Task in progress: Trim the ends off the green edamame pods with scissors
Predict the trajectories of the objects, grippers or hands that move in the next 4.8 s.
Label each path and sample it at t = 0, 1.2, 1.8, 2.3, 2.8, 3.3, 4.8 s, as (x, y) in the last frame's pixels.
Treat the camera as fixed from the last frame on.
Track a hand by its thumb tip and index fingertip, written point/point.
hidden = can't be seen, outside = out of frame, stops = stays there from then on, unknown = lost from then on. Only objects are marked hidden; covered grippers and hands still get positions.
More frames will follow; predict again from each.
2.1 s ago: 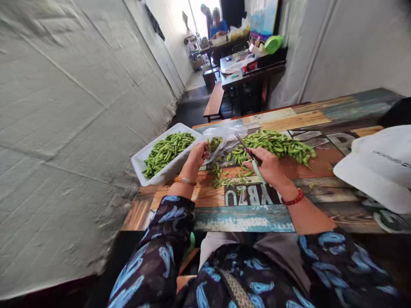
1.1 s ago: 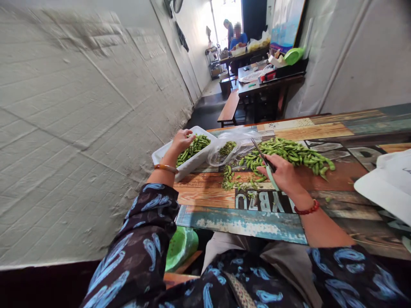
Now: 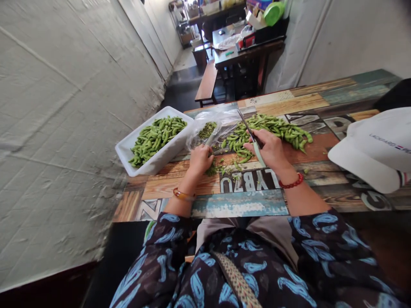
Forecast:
scissors with pale green handles: (253, 139) (245, 145) (250, 134) (240, 150) (241, 147) (235, 153) (236, 155)
green edamame pod: hidden (224, 144) (227, 147) (220, 145) (223, 148) (226, 150) (223, 154)
left hand: (212, 157)/(212, 154) (226, 145)/(229, 148) (227, 146)/(231, 147) (221, 142)/(224, 147) (224, 145)/(228, 147) (227, 149)/(230, 151) (227, 152)/(231, 155)
right hand: (243, 145)/(245, 134) (237, 152)/(238, 137) (244, 142)/(246, 126) (235, 153)/(234, 136) (236, 153)/(235, 138) (234, 160)/(230, 144) (232, 164)/(228, 149)

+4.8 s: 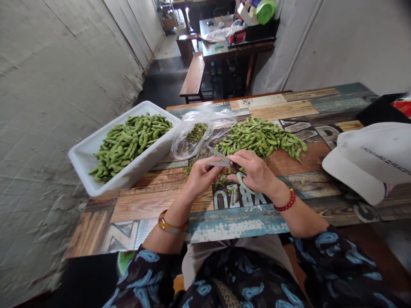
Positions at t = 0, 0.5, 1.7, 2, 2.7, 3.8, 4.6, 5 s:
scissors with pale green handles: (234, 167) (239, 158) (235, 161) (234, 160) (254, 145) (257, 145) (240, 162) (239, 167)
green edamame pod: (220, 166) (217, 160) (219, 158) (216, 155) hidden hidden hidden hidden
left hand: (225, 164)/(228, 167) (222, 162)/(222, 161) (221, 161)/(218, 160) (216, 158)/(214, 156) (217, 154)/(217, 154) (229, 161)/(230, 160) (228, 164)/(228, 166) (227, 165)/(226, 166)
right hand: (229, 176)/(225, 160) (232, 167)/(232, 151) (227, 174)/(228, 156) (228, 171)/(229, 156) (244, 151)/(248, 138) (246, 149)/(249, 138) (233, 164)/(229, 158) (233, 165)/(227, 159)

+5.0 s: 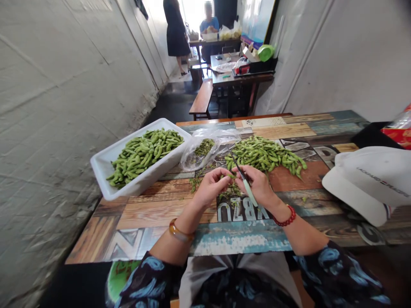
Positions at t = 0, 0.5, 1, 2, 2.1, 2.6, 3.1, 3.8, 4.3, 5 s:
scissors with pale green handles: (243, 180) (247, 174) (241, 181) (238, 180) (238, 180) (239, 174) (237, 178) (238, 177) (245, 170) (246, 171)
green edamame pod: (231, 176) (222, 171) (215, 166) (220, 174) (219, 174) (221, 172) (221, 174) (223, 173) hidden hidden
left hand: (233, 177)/(232, 178) (226, 170)/(222, 172) (218, 167)/(214, 168) (229, 175)/(226, 176) (229, 175)/(225, 177) (224, 171)/(220, 170) (228, 173)/(225, 171) (229, 172)/(226, 175) (227, 173)/(229, 175) (220, 164)/(218, 170)
right hand: (238, 178)/(233, 172) (237, 180)/(239, 167) (234, 191)/(233, 178) (235, 190)/(232, 179) (235, 189)/(233, 179) (234, 185)/(233, 171) (233, 189)/(231, 174) (233, 188)/(231, 176) (236, 178)/(238, 166) (237, 177)/(237, 166)

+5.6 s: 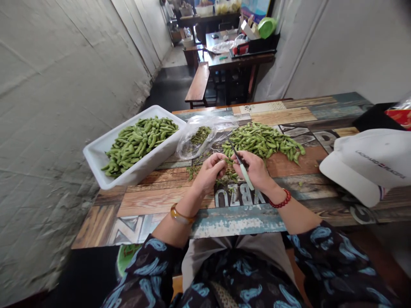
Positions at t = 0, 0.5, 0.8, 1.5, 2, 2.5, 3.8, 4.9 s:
scissors with pale green handles: (240, 162) (244, 157) (237, 159) (233, 165) (235, 165) (234, 163) (240, 159) (253, 146)
green edamame pod: (228, 161) (228, 164) (218, 157) (216, 160) (218, 160) (216, 160) (219, 156) hidden
left hand: (229, 161)/(227, 162) (232, 166)/(230, 168) (221, 156)/(216, 160) (225, 160)/(223, 160) (223, 159)/(218, 162) (221, 158)/(219, 155) (219, 158)/(218, 155) (231, 163)/(224, 165)
right hand: (235, 164)/(232, 160) (238, 159)/(235, 155) (231, 170)/(231, 157) (229, 175)/(227, 163) (231, 173)/(230, 164) (230, 174)/(229, 160) (233, 167)/(234, 156) (243, 150)/(245, 142)

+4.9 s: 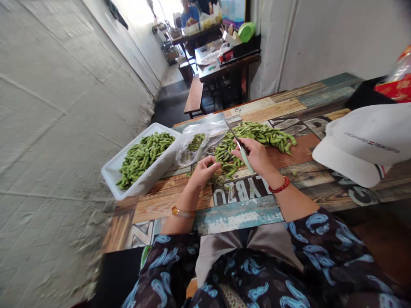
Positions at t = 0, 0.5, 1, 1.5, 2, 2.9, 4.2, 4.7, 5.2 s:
scissors with pale green handles: (240, 145) (229, 163) (227, 164) (227, 165) (231, 157) (226, 163) (235, 152) (228, 159) (225, 162)
green edamame pod: (220, 163) (213, 162) (213, 165) (214, 165) (208, 159) (210, 161) hidden hidden hidden
left hand: (222, 164)/(217, 167) (214, 162)/(217, 164) (218, 163)/(220, 165) (218, 164)/(221, 166) (212, 160)/(213, 161) (212, 162)/(211, 164) (229, 168)/(229, 170) (209, 158)/(207, 158) (215, 161)/(217, 162)
right hand: (230, 151)/(232, 143) (225, 173)/(222, 161) (223, 178)/(219, 163) (224, 177)/(221, 165) (225, 169)/(225, 157) (222, 174)/(221, 162) (227, 158)/(228, 147) (224, 172)/(222, 158) (222, 176)/(219, 160)

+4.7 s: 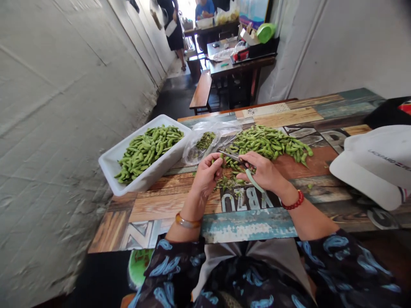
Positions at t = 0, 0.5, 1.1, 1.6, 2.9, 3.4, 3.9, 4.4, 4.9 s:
scissors with pale green handles: (243, 163) (240, 165) (242, 167) (245, 162) (248, 160) (248, 161) (248, 160) (251, 155) (252, 155)
left hand: (226, 159)/(222, 159) (230, 163)/(231, 164) (229, 165)/(228, 167) (222, 159)/(218, 159) (221, 159)/(216, 159) (245, 176)/(243, 176) (242, 180)/(244, 179) (242, 176)/(244, 179) (240, 177)/(242, 176)
right hand: (237, 176)/(236, 161) (235, 180)/(234, 162) (237, 178)/(235, 166) (236, 174)/(238, 158) (240, 169)/(241, 157) (239, 166)/(240, 155) (239, 166)/(240, 154) (242, 162)/(244, 150) (243, 162)/(245, 150)

